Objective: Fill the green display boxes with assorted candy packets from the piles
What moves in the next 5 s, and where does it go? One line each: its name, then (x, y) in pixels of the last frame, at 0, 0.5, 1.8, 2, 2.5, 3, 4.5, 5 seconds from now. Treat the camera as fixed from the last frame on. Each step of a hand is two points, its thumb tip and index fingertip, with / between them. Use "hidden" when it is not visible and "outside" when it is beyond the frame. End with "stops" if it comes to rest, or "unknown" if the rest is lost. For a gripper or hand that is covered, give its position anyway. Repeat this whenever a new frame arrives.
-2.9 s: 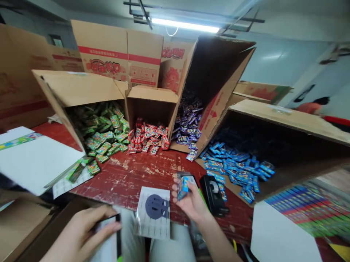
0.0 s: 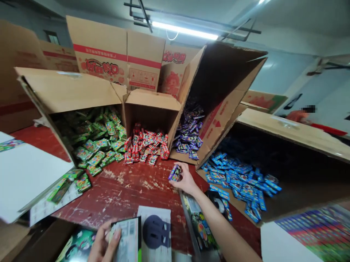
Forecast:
green and black candy display box: (126, 244) outside (115, 253) outside outside (102, 261) hidden hidden
purple candy packets: (176, 173) (148, 200) (125, 223) (128, 228) hidden hidden hidden hidden
red candy packets: hidden hidden hidden hidden (147, 158) (148, 169) (147, 178) (147, 178)
left hand: (118, 228)/(118, 215) (131, 243)/(116, 231) (119, 243)/(112, 219) (123, 246)/(115, 226) unknown
right hand: (170, 182)/(174, 165) (142, 199)/(145, 189) (158, 153)/(158, 148) (126, 205)/(126, 202) (139, 158)/(143, 155) (154, 168)/(153, 167) unknown

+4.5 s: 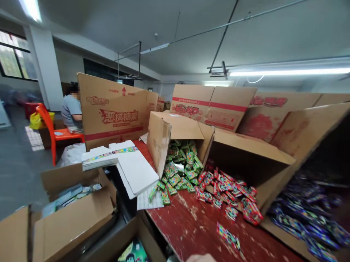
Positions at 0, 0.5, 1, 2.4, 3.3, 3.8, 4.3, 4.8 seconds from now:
green and black candy display box: hidden hidden outside outside outside (190, 231) stops
green candy packets: hidden (172, 177) (204, 241) hidden hidden hidden hidden hidden

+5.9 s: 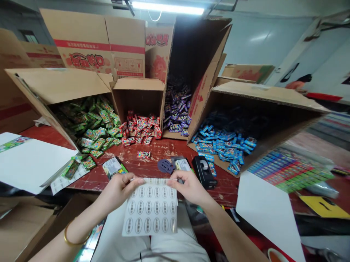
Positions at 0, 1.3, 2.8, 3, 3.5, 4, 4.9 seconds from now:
green and black candy display box: (115, 170) (115, 170) (115, 170) (115, 170) (113, 170) (115, 217) (122, 254)
dark purple slotted disc: (166, 167) (167, 167) (160, 190) stops
white sheet of oval stickers: (151, 208) (155, 191) (151, 190) stops
left hand: (144, 179)/(134, 190) (146, 186)/(144, 188) (145, 188)/(144, 188) (146, 187)/(145, 187) (141, 193)/(145, 189) (113, 196)/(105, 191) (135, 204)/(132, 202)
right hand: (167, 180)/(172, 185) (170, 174)/(169, 167) (167, 179)/(164, 172) (165, 180)/(164, 168) (127, 177)/(135, 149) (135, 242)/(147, 195) (143, 196)/(153, 174)

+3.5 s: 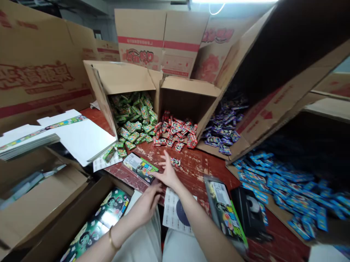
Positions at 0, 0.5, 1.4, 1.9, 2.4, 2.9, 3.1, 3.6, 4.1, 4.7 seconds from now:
green and black candy display box: (141, 168) (139, 218) (143, 261) (144, 261) (146, 261) (158, 202) (142, 233) outside outside outside
left hand: (160, 199)/(164, 196) (135, 192)/(128, 182) (153, 210)/(150, 205) (156, 214)/(150, 206) (158, 219)/(147, 204) (130, 214)/(136, 194) (143, 211)/(127, 191) (155, 232)/(145, 208) (153, 212)/(149, 204) (155, 209)/(156, 209)
right hand: (149, 176)/(162, 150) (144, 246)/(166, 205) (162, 204)/(177, 185) (155, 206)/(156, 179) (151, 208)/(151, 189) (184, 208)/(188, 189) (172, 243)/(187, 207) (165, 216)/(177, 198) (171, 220)/(186, 203) (165, 211)/(169, 195)

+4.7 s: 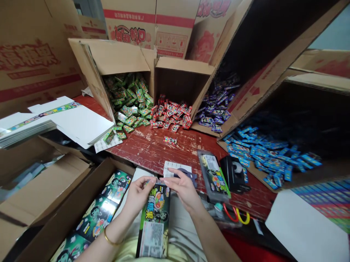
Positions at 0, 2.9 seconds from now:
left hand: (156, 180)/(157, 181) (185, 198)/(189, 191)
right hand: (165, 180)/(168, 169) (265, 175)/(253, 167)

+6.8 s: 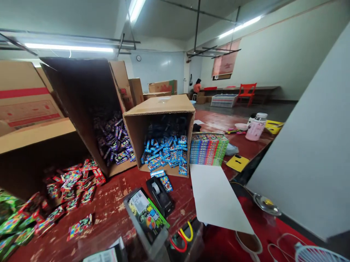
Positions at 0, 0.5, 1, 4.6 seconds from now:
blue candy packets: (166, 183) (167, 182) (164, 194) hidden

